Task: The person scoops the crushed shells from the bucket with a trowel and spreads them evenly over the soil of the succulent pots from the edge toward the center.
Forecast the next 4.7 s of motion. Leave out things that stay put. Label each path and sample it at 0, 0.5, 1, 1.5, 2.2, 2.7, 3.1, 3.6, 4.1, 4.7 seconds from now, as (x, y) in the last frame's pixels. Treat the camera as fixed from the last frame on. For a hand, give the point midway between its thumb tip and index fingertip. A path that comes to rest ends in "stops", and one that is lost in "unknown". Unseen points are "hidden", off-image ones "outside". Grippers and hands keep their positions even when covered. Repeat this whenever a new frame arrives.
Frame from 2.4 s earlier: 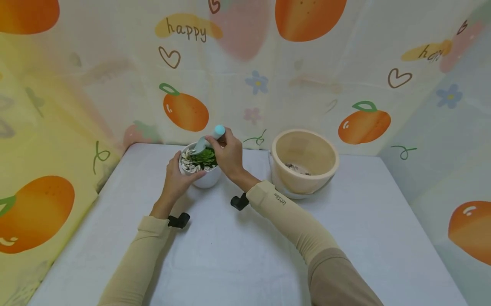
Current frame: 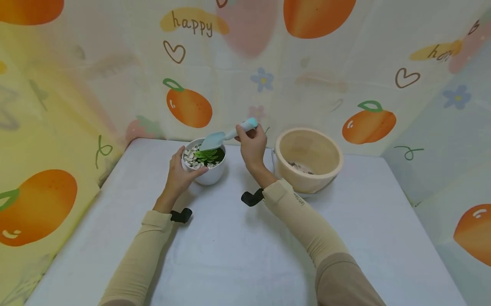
light blue trowel: (229, 135) (235, 133) (242, 134) (248, 135) (274, 129) (295, 126) (313, 124) (328, 132) (322, 139) (313, 149)
left hand: (191, 156) (192, 156) (190, 155) (195, 145) (214, 142) unknown
right hand: (235, 125) (243, 123) (250, 125) (257, 124) (286, 117) (308, 114) (326, 112) (338, 119) (328, 126) (309, 138)

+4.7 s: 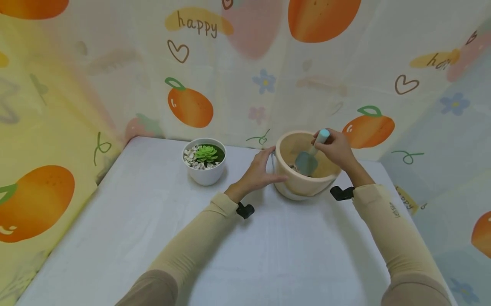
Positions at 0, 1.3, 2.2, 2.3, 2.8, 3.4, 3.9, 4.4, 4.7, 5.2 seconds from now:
light blue trowel: (313, 151) (309, 159) (305, 158) (307, 158) (304, 157) (305, 156) (306, 155) (309, 153) (313, 150) (322, 148)
right hand: (310, 141) (301, 150) (298, 149) (299, 150) (300, 148) (301, 147) (306, 142) (313, 138) (323, 135) (337, 134)

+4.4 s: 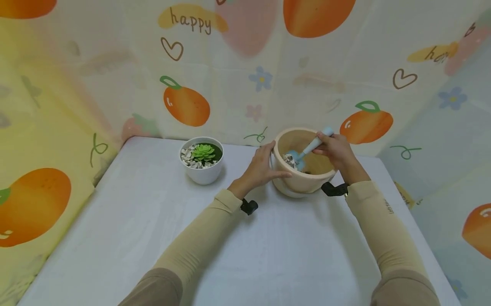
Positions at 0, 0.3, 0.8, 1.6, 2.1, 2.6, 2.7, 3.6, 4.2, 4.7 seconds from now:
light blue trowel: (307, 150) (311, 147) (320, 144) (325, 142) (324, 142) (321, 139) (320, 139) (307, 133) (292, 130) (276, 131)
right hand: (311, 135) (321, 132) (335, 131) (341, 129) (341, 129) (338, 127) (338, 126) (324, 122) (310, 118) (294, 119)

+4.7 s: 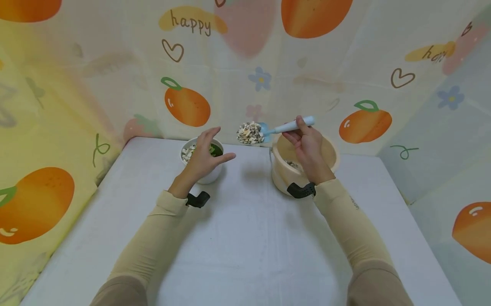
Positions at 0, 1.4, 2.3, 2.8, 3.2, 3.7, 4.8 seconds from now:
light blue trowel: (275, 130) (235, 135) (226, 139) (224, 140) stops
left hand: (224, 142) (189, 150) (189, 154) stops
right hand: (293, 118) (249, 123) (236, 127) (233, 128) (233, 130) (233, 130) (227, 128)

